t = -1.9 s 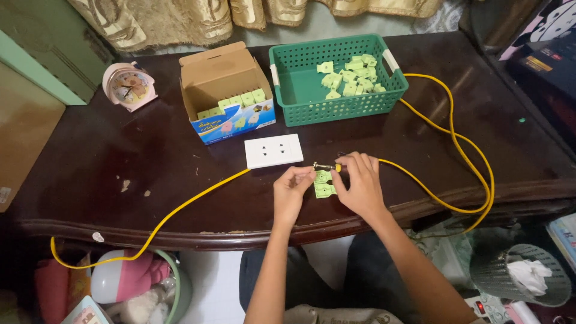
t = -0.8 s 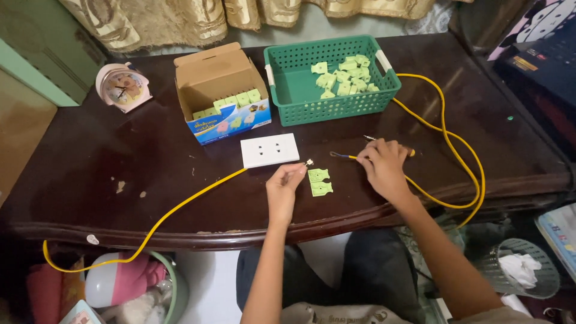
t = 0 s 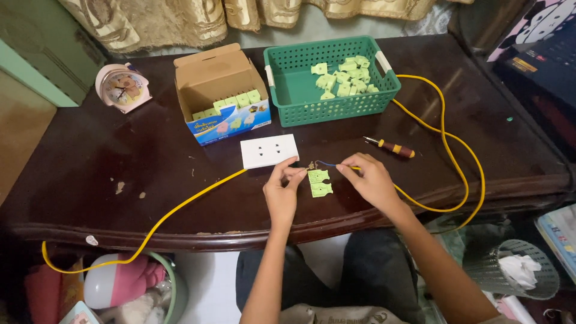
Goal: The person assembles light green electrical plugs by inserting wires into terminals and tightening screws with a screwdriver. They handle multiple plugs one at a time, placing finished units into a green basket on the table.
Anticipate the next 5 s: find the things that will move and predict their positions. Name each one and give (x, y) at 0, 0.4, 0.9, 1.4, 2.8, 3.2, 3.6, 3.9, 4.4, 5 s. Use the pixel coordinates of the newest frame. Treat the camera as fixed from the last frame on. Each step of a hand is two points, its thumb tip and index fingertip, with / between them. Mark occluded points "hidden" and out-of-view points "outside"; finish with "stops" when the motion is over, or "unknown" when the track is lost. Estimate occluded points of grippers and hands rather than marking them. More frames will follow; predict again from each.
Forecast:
metal plug pin: (310, 167) (311, 168) (311, 169) (312, 170) (314, 165) (314, 166) (314, 166) (313, 167) (309, 176) (309, 180)
left hand: (305, 172)/(298, 159) (310, 174)/(305, 161) (308, 175)/(302, 162) (302, 179)/(294, 168) (299, 171)/(295, 172) (299, 171)/(296, 166) (301, 169)/(300, 166) (301, 170)/(299, 168) (303, 171)/(301, 168) (305, 172)/(305, 170)

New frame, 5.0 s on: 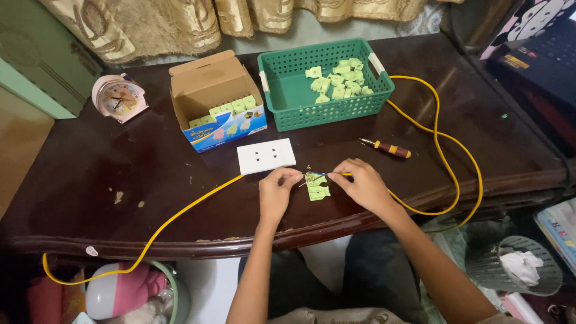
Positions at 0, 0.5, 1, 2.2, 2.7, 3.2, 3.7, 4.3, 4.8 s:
light green plug shell half: (316, 180) (316, 180) (316, 180) (316, 180) (316, 180) (316, 180) (318, 181) (312, 184) (323, 163)
light green plug shell half: (319, 193) (319, 193) (319, 193) (320, 194) (320, 194) (317, 179) (318, 179) (312, 181) (323, 161)
left hand: (301, 175)/(301, 173) (299, 179)/(304, 180) (297, 181)/(305, 184) (319, 202)/(313, 198) (321, 204)/(319, 190) (317, 189)/(316, 179) (313, 184)/(314, 175) (304, 182)/(309, 181) (313, 179)/(307, 170)
right hand: (332, 175)/(335, 176) (332, 178)/(337, 179) (334, 179)/(337, 179) (332, 181)/(336, 180) (333, 179)/(336, 179) (332, 180)/(336, 179) (319, 186)/(316, 175) (311, 189)/(315, 181) (321, 169)/(335, 178)

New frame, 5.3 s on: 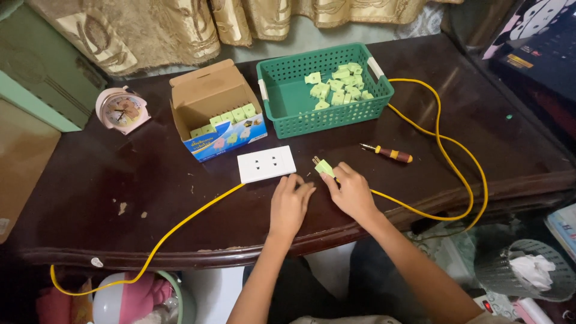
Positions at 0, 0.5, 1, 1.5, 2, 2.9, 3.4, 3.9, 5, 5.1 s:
maroon and yellow screwdriver: (389, 153) (389, 153) (389, 153) (389, 153) (389, 153) (389, 153) (389, 153) (389, 153) (379, 152) (372, 152)
yellow electrical cable: (428, 216) (427, 216) (422, 217) (418, 220) (409, 217) (404, 217) (405, 217) (406, 219) (398, 217) (398, 218)
light green plug shell half: (325, 169) (320, 176) (313, 175) (314, 165) (304, 162) (292, 167) (296, 168) (297, 166) (294, 171) (295, 171)
light green plug shell half: (325, 167) (320, 175) (313, 173) (316, 164) (308, 162) (295, 166) stops
small metal screw: (309, 174) hidden hidden hidden hidden (307, 174) (312, 171) (304, 165) (298, 168) (298, 169)
left hand: (315, 190)/(312, 187) (313, 182)/(311, 183) (313, 180)/(306, 180) (316, 181)/(312, 164) (310, 169)/(306, 164) (293, 169)/(290, 163) (296, 170)/(295, 164) (298, 171)/(298, 165) (292, 173)/(296, 165) (294, 173)/(297, 166)
right hand: (323, 176)/(337, 183) (321, 183)/(330, 193) (318, 183)/(325, 196) (320, 178)/(313, 180) (316, 184)/(314, 170) (307, 175)/(310, 173) (314, 173)/(318, 175) (305, 167)/(310, 169) (374, 155)/(380, 151) (369, 151)/(371, 149)

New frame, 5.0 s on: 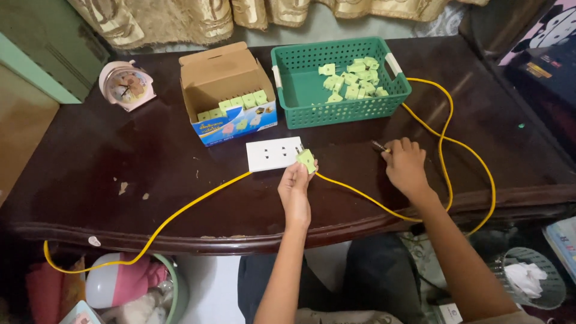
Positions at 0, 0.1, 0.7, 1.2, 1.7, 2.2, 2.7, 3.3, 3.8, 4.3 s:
maroon and yellow screwdriver: (389, 151) (383, 150) (341, 173) stops
yellow electrical cable: (406, 218) (406, 218) (432, 222) (432, 221) (394, 211) (387, 207) (395, 211) (387, 207) (396, 212) (392, 210)
right hand: (383, 153)/(389, 150) (379, 149)/(380, 147) (333, 180)/(338, 171) (330, 178)/(335, 171) (327, 179)/(339, 163) (331, 163)/(342, 170) (328, 181)/(340, 166) (324, 166)/(331, 156) (331, 168)/(338, 168) (320, 185)/(332, 161)

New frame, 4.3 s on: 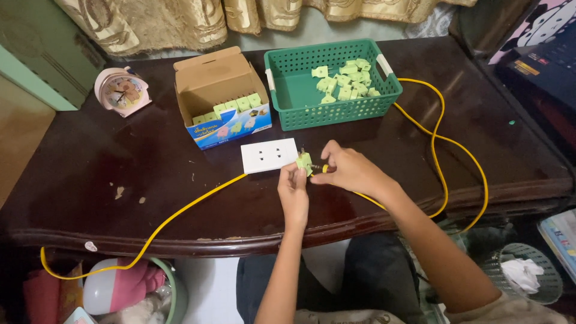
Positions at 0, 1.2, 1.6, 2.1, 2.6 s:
maroon and yellow screwdriver: (328, 169) (317, 180) (320, 181) (321, 185) (317, 186)
yellow electrical cable: (383, 207) (403, 215) stops
right hand: (311, 184)/(323, 161) (313, 172)/(318, 186) (311, 182)/(319, 185) (307, 180)/(314, 188) (315, 169)/(310, 189)

